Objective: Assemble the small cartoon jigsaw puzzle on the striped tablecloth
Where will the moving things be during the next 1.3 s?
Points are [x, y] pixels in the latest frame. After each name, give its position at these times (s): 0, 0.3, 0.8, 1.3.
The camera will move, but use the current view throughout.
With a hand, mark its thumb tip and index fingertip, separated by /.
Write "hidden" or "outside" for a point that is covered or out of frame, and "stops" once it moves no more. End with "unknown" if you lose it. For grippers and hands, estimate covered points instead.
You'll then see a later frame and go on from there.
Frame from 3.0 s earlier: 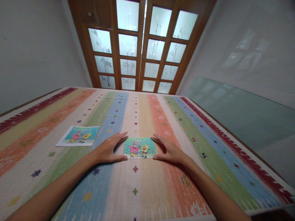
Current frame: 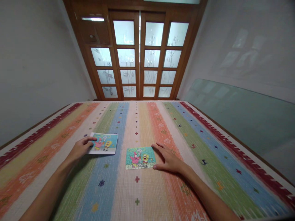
cartoon reference picture sheet: [103, 144] [127, 133] [142, 136] [139, 137]
left hand: [97, 141]/[98, 140] [120, 135]/[119, 133] [134, 138]/[133, 137] [129, 136]/[129, 134]

